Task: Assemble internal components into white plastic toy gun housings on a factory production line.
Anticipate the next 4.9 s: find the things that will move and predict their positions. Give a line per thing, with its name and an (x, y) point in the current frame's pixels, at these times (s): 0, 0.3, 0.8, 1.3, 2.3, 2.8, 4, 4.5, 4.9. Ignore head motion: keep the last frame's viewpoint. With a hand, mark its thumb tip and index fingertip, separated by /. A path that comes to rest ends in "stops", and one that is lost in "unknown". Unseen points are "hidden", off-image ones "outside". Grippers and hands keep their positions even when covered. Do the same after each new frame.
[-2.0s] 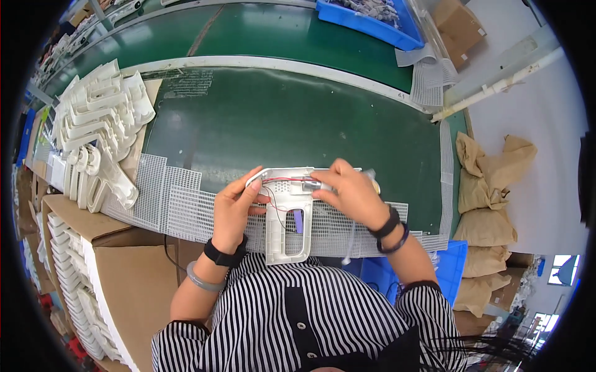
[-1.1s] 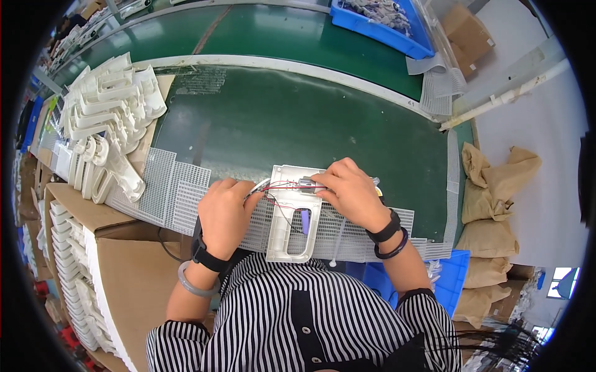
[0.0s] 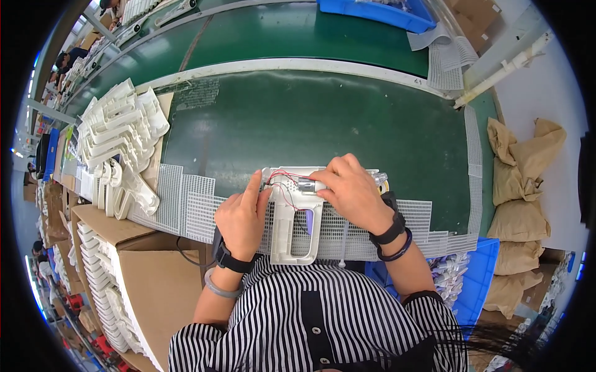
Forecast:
left hand: (266, 191)/(258, 171) (268, 193)/(262, 171) (277, 188)/(268, 169) (260, 184)/(260, 162) (271, 181)/(277, 164) (269, 185)/(270, 173) (268, 189)/(271, 165) (297, 232)/(303, 218) (289, 223)/(290, 217)

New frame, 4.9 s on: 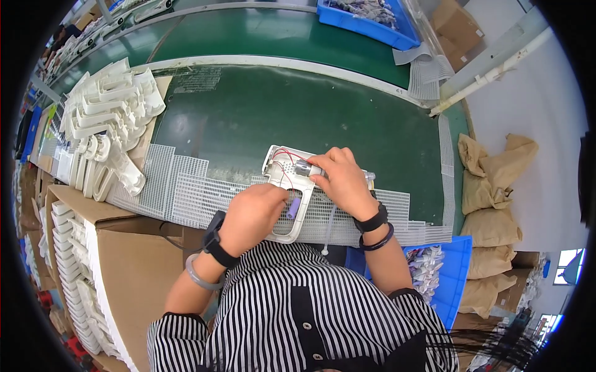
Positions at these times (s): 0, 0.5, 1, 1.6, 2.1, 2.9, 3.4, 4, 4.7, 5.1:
white toy gun housing: (300, 182) (298, 187) (298, 187) (296, 185) (295, 189) (308, 181) (302, 184) (314, 183) (297, 197) (285, 193)
wired motor and pump assembly with battery and nozzle: (304, 168) (300, 173) (299, 170) (296, 170) (295, 174) (331, 174) (337, 185) (340, 178) (326, 213) (309, 223)
left hand: (282, 204)/(283, 199) (272, 204)/(271, 188) (285, 216)/(283, 209) (277, 211)/(269, 203) (269, 220)/(271, 195) (314, 175)/(325, 163) (341, 178)/(350, 174) (354, 156)/(353, 149) (346, 205)/(350, 200) (351, 196)/(355, 190)
right hand: (313, 180)/(311, 161) (297, 183)/(283, 174) (292, 183)/(285, 175) (284, 182)/(280, 176) (284, 184)/(281, 179) (364, 205)/(375, 188) (360, 196)/(368, 181) (355, 182)/(360, 175) (332, 239)/(332, 229) (317, 242)/(314, 230)

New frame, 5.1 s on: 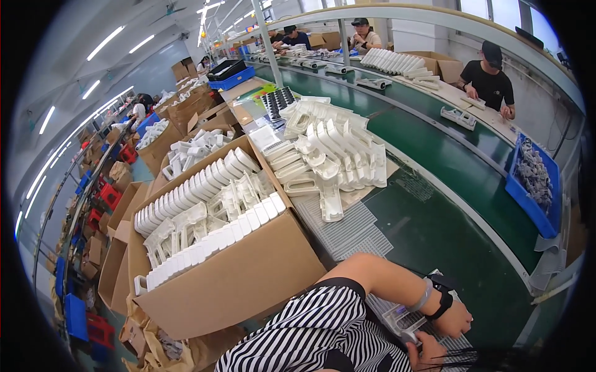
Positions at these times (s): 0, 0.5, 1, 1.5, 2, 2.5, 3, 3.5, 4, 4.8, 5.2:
white toy gun housing: (414, 302) (427, 308) (427, 308) (430, 309) (421, 304) (428, 309) (431, 306) stops
wired motor and pump assembly with battery and nozzle: (410, 332) (453, 326) (464, 326) (461, 315) (456, 311) (445, 307) (440, 297) stops
left hand: (445, 335)/(450, 333) (468, 318)/(470, 318) (466, 326)/(470, 324) (465, 326)/(469, 325) (462, 327)/(468, 318) (457, 325)/(466, 317) (455, 322)/(461, 317) (451, 326)/(463, 317) (430, 324)/(445, 316) (416, 301)/(434, 293) (411, 308)/(429, 294)
right hand: (410, 344)/(417, 335) (454, 340)/(457, 334) (473, 336)/(479, 330) (477, 332)/(482, 324) (462, 330)/(476, 315) (453, 337)/(474, 319) (454, 335)/(475, 313) (451, 335)/(472, 314) (452, 334)/(473, 314) (451, 330)/(456, 327) (454, 324)/(456, 323)

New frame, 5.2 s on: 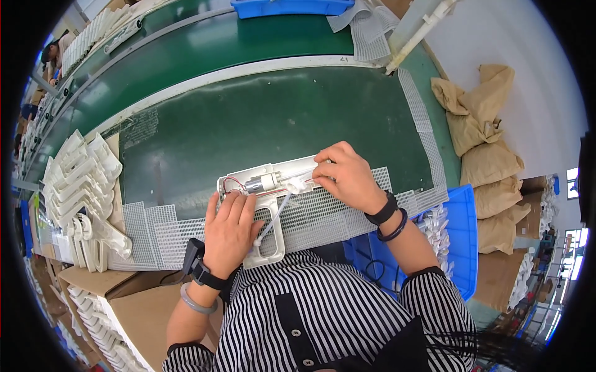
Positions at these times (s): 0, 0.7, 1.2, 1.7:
left hand: (258, 222)/(252, 195) (259, 217)/(252, 193) (259, 213)/(254, 193) (252, 202)/(255, 185)
right hand: (318, 180)/(318, 177) (319, 199)/(315, 186) stops

